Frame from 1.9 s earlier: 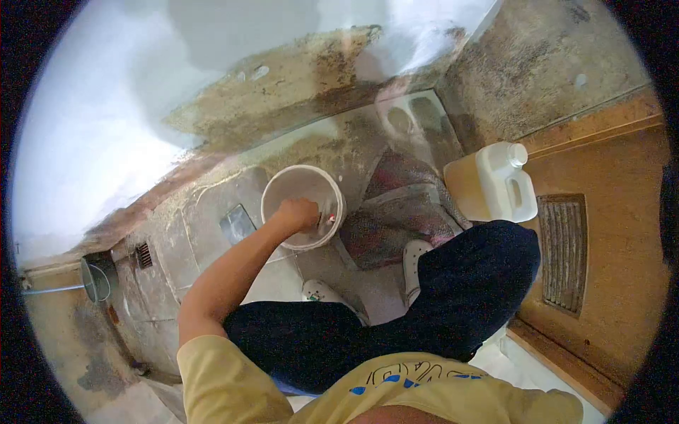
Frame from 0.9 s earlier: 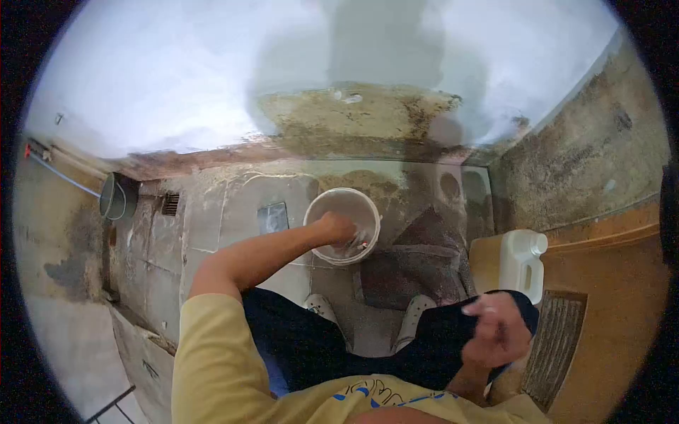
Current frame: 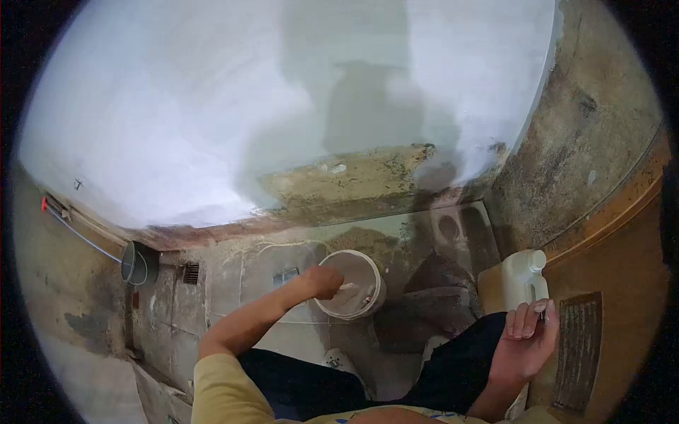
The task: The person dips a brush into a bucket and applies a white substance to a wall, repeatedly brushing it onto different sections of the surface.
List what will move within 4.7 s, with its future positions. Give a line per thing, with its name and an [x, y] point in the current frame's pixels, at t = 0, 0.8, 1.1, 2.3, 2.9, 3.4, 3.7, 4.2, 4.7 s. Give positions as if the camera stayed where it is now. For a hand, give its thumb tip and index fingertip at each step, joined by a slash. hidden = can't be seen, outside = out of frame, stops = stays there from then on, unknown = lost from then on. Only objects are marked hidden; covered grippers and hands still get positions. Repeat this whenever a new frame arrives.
wide white-coated paintbrush: [347, 288] [345, 279] [345, 284] [338, 281] [346, 264] [394, 213] [427, 197] [448, 138] [398, 159]
left hand: [330, 291]/[330, 285] [329, 284]/[327, 275] [329, 286]/[327, 278] [324, 273]/[312, 266] [312, 257]/[306, 253] [372, 231]/[367, 229] [404, 215]/[396, 221] [437, 157]/[427, 159] [391, 181]/[382, 186]
right hand: [557, 301]/[541, 308] [558, 297]/[542, 306] [558, 297]/[544, 304] [547, 299]/[534, 309] [548, 308]/[535, 316] [512, 310]/[497, 324] [453, 327]/[435, 343] [513, 333]/[497, 341] [514, 334]/[498, 342]

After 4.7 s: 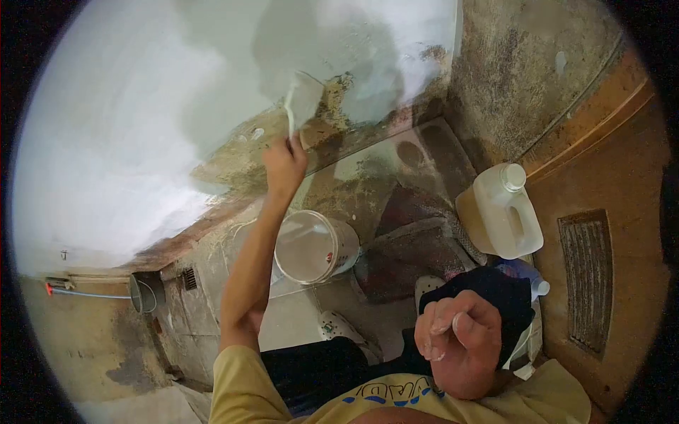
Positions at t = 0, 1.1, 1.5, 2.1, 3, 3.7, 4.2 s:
wide white-coated paintbrush: [301, 103] [289, 119] [346, 48] [208, 153] [274, 83] [376, 32] [208, 127]
left hand: [299, 129]/[295, 138] [279, 148]/[274, 159] [331, 70]/[318, 79] [196, 179]/[196, 188] [262, 107]/[269, 125] [357, 61]/[347, 62] [199, 149]/[196, 162]
right hand: [461, 313]/[439, 323] [441, 303]/[427, 312] [446, 311]/[427, 328] [432, 283]/[422, 296] [444, 306]/[423, 318] [421, 311]/[405, 319] [421, 287]/[405, 307]

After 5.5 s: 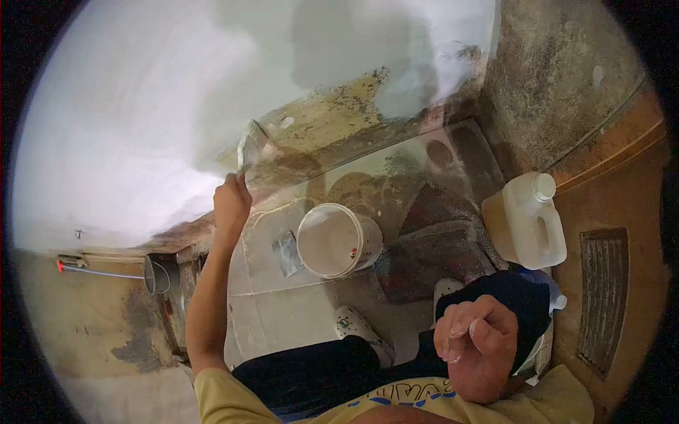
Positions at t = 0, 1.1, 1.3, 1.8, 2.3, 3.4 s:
wide white-coated paintbrush: [248, 148] [381, 65] [319, 120] [328, 249] [340, 252] [338, 254]
left hand: [242, 172]/[238, 183] [363, 94]/[355, 95] [302, 147]/[294, 154] [318, 253]/[315, 249] [336, 236]/[337, 231] [335, 245]/[338, 239]
right hand: [479, 316]/[461, 330] [504, 340]/[504, 339] [477, 335]/[477, 328] [366, 336]/[363, 330] [394, 290]/[397, 283] [381, 303]/[386, 291]

